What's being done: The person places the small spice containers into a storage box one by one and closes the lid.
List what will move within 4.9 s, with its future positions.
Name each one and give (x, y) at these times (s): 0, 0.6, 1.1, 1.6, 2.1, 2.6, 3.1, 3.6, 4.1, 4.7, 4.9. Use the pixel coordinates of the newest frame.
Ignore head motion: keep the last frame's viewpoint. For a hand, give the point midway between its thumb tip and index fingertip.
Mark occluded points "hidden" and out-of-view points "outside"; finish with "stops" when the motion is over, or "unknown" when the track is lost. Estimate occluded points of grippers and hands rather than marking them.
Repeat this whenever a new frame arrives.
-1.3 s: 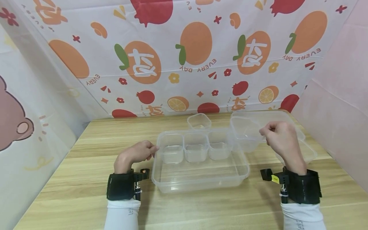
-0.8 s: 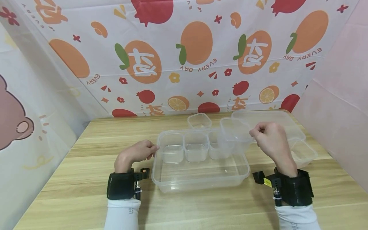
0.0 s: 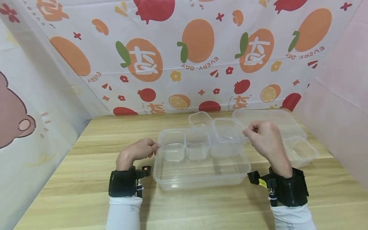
small clear plastic spice container: (228, 137) (216, 140) (202, 145) (196, 146) (193, 150) (191, 154) (187, 158) (183, 160) (179, 162) (176, 164) (175, 164)
right hand: (239, 134) (225, 136) (210, 138) (202, 139) (200, 141) (198, 145) (195, 148) (191, 150) (188, 153) (185, 158) (183, 160)

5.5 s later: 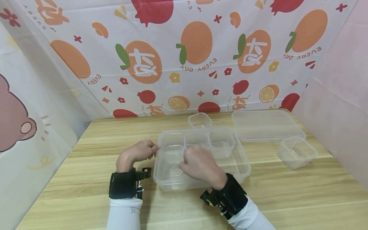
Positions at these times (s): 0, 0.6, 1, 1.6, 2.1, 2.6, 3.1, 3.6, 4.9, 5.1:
right hand: (179, 166) (179, 169) (178, 169) (178, 167) (184, 158) (189, 154) (197, 148) (205, 144) (225, 138) (227, 138)

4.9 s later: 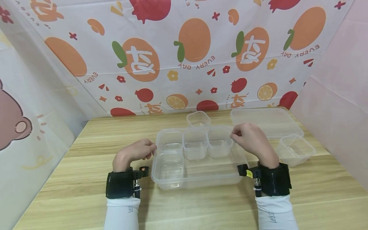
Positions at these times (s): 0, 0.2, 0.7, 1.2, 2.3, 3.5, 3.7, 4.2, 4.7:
right hand: (223, 137) (225, 137) (232, 136) (239, 136) (258, 135) (286, 141) (284, 141) (278, 146) (277, 149)

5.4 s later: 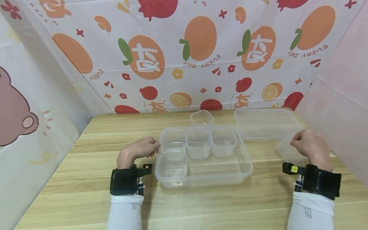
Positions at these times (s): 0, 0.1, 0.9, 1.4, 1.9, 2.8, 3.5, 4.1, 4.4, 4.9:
small clear plastic spice container: (292, 147) (292, 146) (286, 138) (282, 135) (278, 132) (273, 129) (269, 128) (260, 128) (256, 128) (249, 129)
right hand: (285, 145) (285, 143) (276, 135) (274, 134) (271, 132) (264, 132) (260, 131) (251, 133) (246, 134) (239, 136)

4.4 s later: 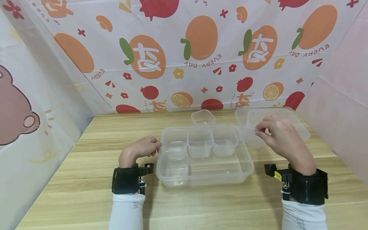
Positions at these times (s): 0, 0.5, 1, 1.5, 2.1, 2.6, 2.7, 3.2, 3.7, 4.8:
small clear plastic spice container: (257, 128) (250, 129) (245, 131) (238, 134) (230, 138) (224, 141) (222, 141) (217, 144) (212, 147) (204, 152)
right hand: (247, 134) (240, 136) (235, 138) (228, 140) (219, 144) (212, 148) (211, 149) (206, 152) (201, 156) (194, 160)

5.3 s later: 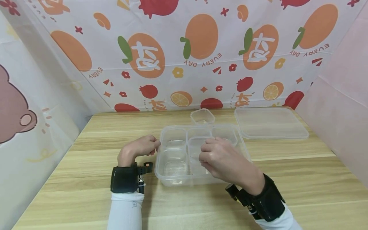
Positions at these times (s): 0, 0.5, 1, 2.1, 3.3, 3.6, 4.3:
small clear plastic spice container: (202, 156) (202, 157) (201, 159) (201, 163) stops
right hand: (192, 163) (191, 166) (190, 168) (193, 174) stops

